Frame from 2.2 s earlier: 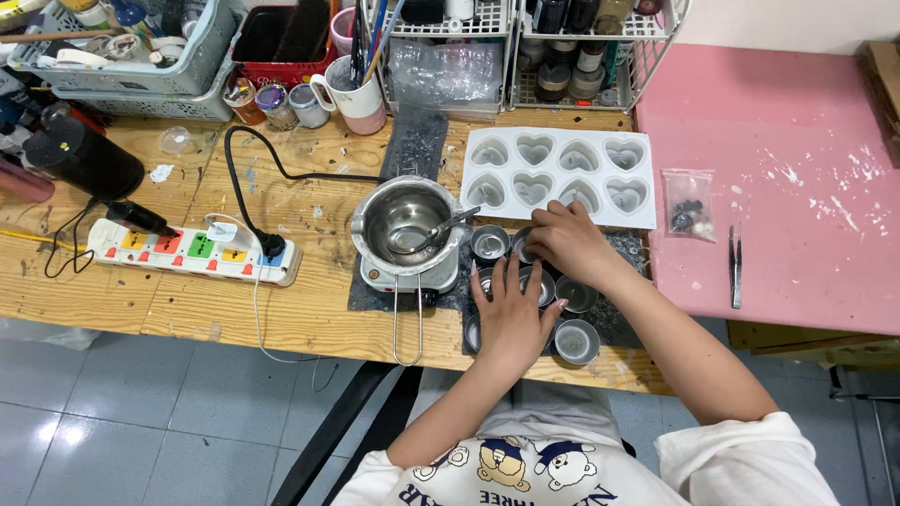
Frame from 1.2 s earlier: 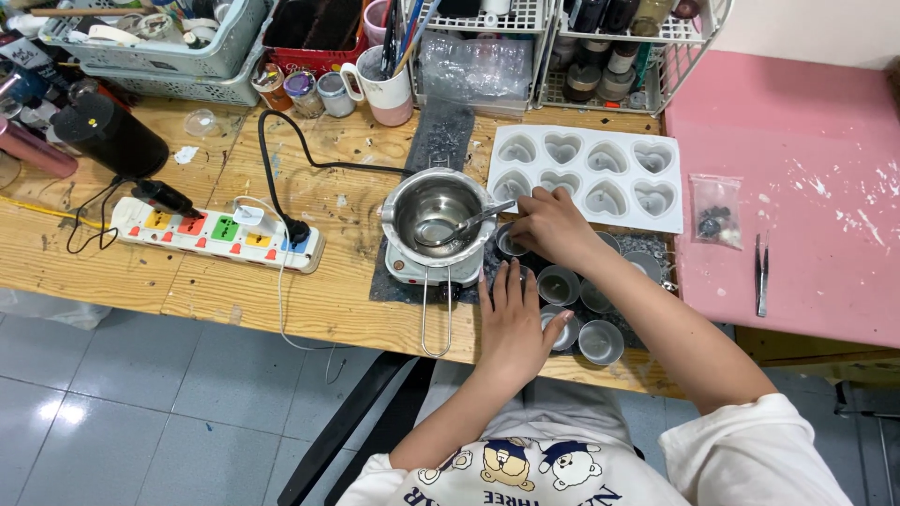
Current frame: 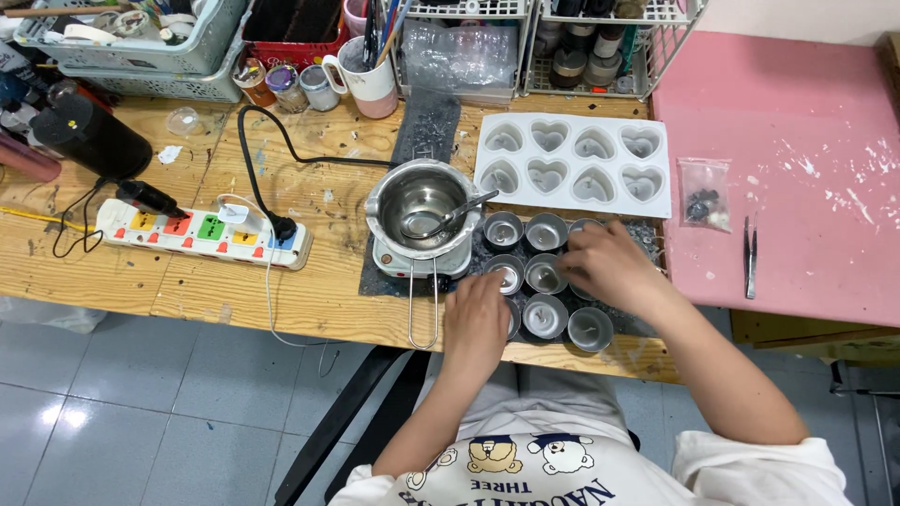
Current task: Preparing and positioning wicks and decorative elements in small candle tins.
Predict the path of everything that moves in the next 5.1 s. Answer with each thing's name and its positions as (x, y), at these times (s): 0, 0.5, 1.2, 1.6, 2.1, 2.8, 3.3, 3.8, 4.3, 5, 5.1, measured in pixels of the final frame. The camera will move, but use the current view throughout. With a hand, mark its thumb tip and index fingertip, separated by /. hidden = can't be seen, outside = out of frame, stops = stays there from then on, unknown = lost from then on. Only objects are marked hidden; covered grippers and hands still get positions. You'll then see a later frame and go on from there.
small clear zip bag: (705, 194) (705, 194) (705, 194) (705, 194) (705, 194) (705, 194) (704, 189) (667, 291) (611, 309) (617, 328) (625, 327)
left hand: (503, 302)/(500, 272) (506, 316)/(503, 274) (549, 347)/(549, 301) (548, 345)/(548, 301) (552, 346)/(553, 307) (612, 386)/(627, 368) (654, 347)/(664, 330) (633, 296)/(638, 301) (628, 346)/(615, 342) (628, 346)/(605, 362) (638, 338)/(616, 357)
right hand: (568, 281)/(561, 269) (572, 296)/(550, 278) (604, 372)/(621, 322) (587, 357)/(608, 314) (585, 361)/(608, 312) (620, 357)/(637, 308) (681, 219)/(705, 205) (690, 319)/(703, 324) (627, 349)/(623, 347) (624, 350)/(623, 354) (630, 351)/(620, 345)

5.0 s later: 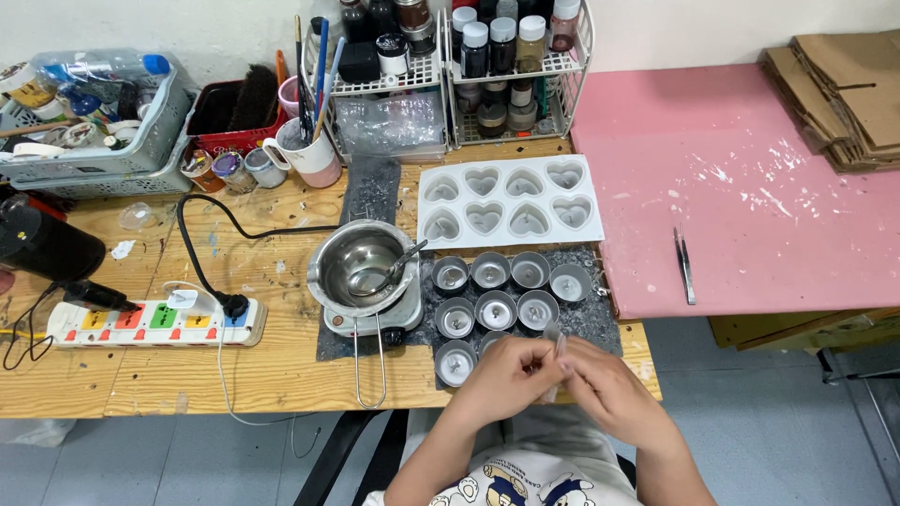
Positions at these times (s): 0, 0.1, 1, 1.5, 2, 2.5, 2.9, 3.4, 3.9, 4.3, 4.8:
small clear zip bag: (554, 349) (558, 346) (623, 357) (624, 335) (659, 335) (623, 300) (616, 296) (575, 282) (546, 298) (544, 297) (634, 291)
left hand: (568, 365)/(552, 384) (571, 355)/(558, 377) (625, 381)/(617, 358) (639, 367)/(617, 349) (637, 366)/(620, 317) (605, 342)/(590, 299) (609, 334)/(590, 291) (604, 325)/(566, 282) (578, 340)/(537, 296) (572, 338)/(533, 293) (618, 358)/(574, 294)
right hand: (562, 369)/(563, 373) (564, 369)/(556, 365) (636, 350)/(638, 364) (671, 345)/(664, 333) (705, 327)/(694, 301) (623, 302)/(629, 257) (663, 305)/(652, 281) (609, 342)/(619, 314) (577, 372)/(582, 359) (590, 314)/(597, 290) (635, 311)/(637, 304)

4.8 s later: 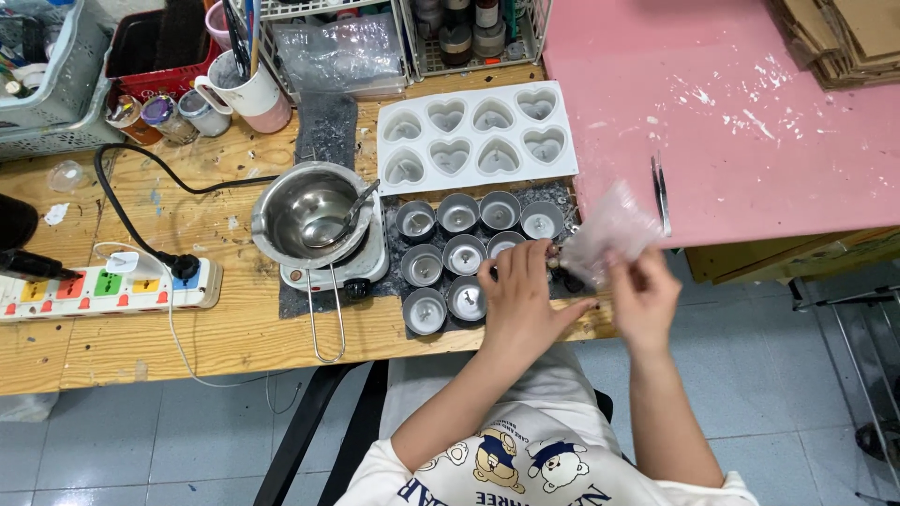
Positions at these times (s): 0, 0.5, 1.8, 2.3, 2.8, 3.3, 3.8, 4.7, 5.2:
small clear zip bag: (609, 236) (601, 194) (602, 161) (600, 161) (607, 170) stops
metal tweezers: (660, 194) (660, 194) (660, 194) (660, 194) (658, 179) (678, 194) (655, 278) (624, 290) (634, 292)
left hand: (590, 306)/(544, 241) (518, 301)/(506, 265) (566, 160)/(567, 157) (569, 156)/(561, 158) (563, 178)/(553, 169) (597, 362)/(608, 330) (589, 327)/(571, 276) (585, 327)/(581, 284) (584, 328)/(586, 291)
right hand: (610, 257)/(612, 249) (606, 184)/(618, 151) (596, 189)/(591, 165) (600, 189)/(588, 168) (671, 184)/(677, 164) (683, 203)/(684, 191) (641, 283)/(643, 266) (611, 283)/(623, 283) (621, 288)/(631, 288)

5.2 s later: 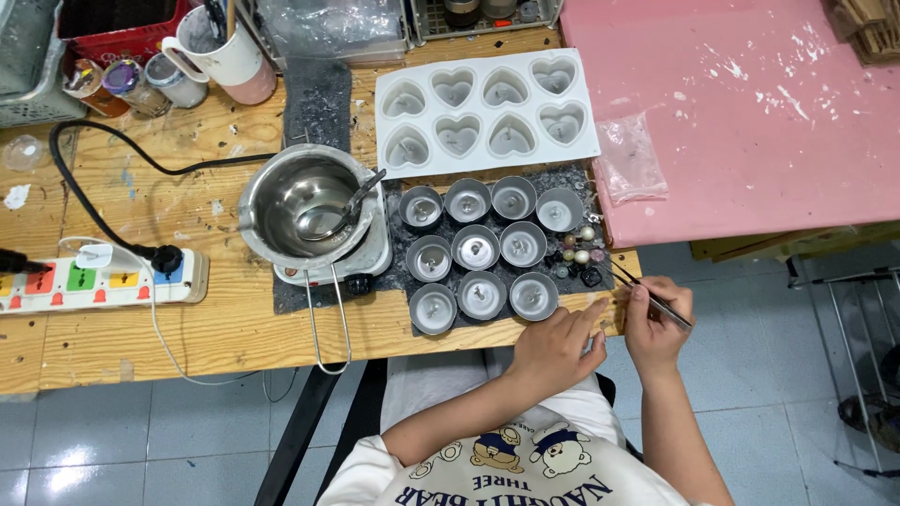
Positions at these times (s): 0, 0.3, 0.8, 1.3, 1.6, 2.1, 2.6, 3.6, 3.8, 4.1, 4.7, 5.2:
metal tweezers: (652, 297) (664, 295) (633, 230) (611, 222) (640, 224) (645, 225) (650, 228) (649, 233) (654, 233) (623, 252) (607, 261) (611, 266)
pink bead: (598, 256) (609, 255) (578, 220) hidden hidden hidden hidden hidden hidden hidden (572, 239) (572, 239)
left hand: (600, 336)/(604, 297) (598, 362)/(612, 337) (574, 277)/(562, 217) (562, 252)/(560, 225) (565, 253)/(557, 225) (558, 247)/(552, 224) (557, 240)/(556, 226) (555, 239)/(557, 226) (557, 247)/(557, 223) (548, 263)/(557, 223) (536, 290)/(539, 258) (552, 283)/(557, 261)
right hand: (637, 289)/(648, 290) (656, 291)/(668, 294) (620, 228)/(630, 222) (594, 229)/(603, 220) (618, 225)/(627, 217) (627, 228)/(634, 218) (634, 230)/(643, 220) (630, 236)/(640, 227) (639, 233)/(651, 228) (612, 255)/(618, 247) (594, 266)/(599, 257) (597, 272)/(600, 263)

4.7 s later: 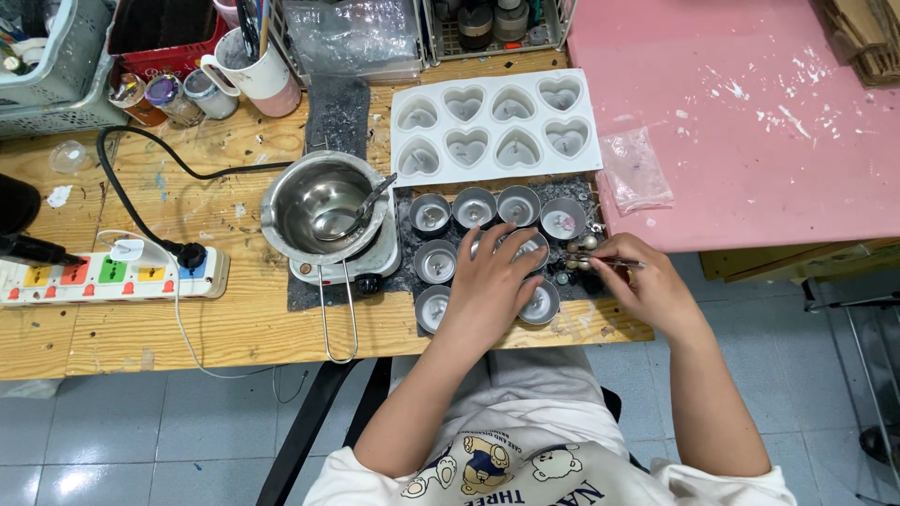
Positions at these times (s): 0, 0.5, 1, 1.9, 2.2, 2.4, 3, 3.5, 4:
metal tweezers: (607, 260) (612, 265) (642, 261) (653, 279) (651, 279) (653, 285) (638, 280) (648, 236) (608, 229)
left hand: (537, 283)/(541, 253) (553, 278)/(558, 256) (562, 280)/(559, 251) (537, 256)/(546, 251) (545, 266)/(554, 250) (545, 275)/(542, 222) (555, 298)/(573, 240) (547, 295)/(537, 268) (576, 301)/(557, 256)
right hand: (595, 264)/(600, 255) (597, 269)/(601, 261) (629, 261)/(633, 261) (651, 279)/(654, 270) (649, 279)/(652, 270) (642, 283)/(651, 274) (613, 286)/(620, 279) (629, 230)/(640, 230) (596, 229)/(607, 223)

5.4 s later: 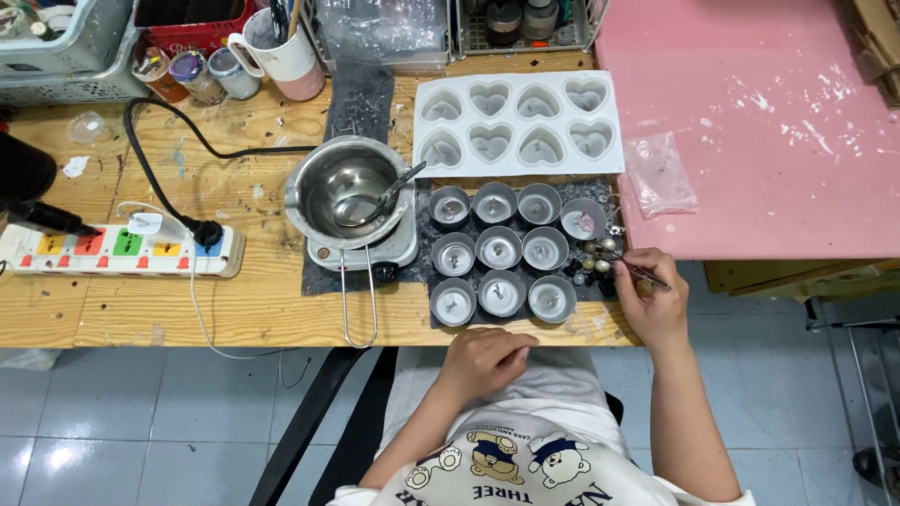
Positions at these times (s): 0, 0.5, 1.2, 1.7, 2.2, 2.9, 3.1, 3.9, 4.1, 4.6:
metal tweezers: (637, 270) (639, 266) (582, 308) (542, 299) (576, 292) (673, 289) (653, 294) (642, 294) (653, 293) (609, 305)
tan bead: (602, 266) (600, 264) (518, 298) hidden hidden hidden hidden hidden hidden hidden
left hand: (525, 350)/(531, 341) (528, 343)/(535, 330) (499, 337)/(488, 308) (506, 325)/(503, 303) (505, 319)/(506, 305) (504, 321)/(504, 304) (525, 337)/(521, 296) (556, 325)/(546, 280) (558, 322)/(543, 276) (557, 323)/(560, 303)
right hand: (616, 264)/(631, 260) (624, 262)/(639, 262) (565, 311)/(577, 301) (528, 309)/(536, 296) (559, 300)/(570, 286) (645, 285)/(666, 281) (633, 291)/(649, 285) (618, 288)/(631, 284) (630, 290)/(645, 288) (597, 310)/(606, 301)

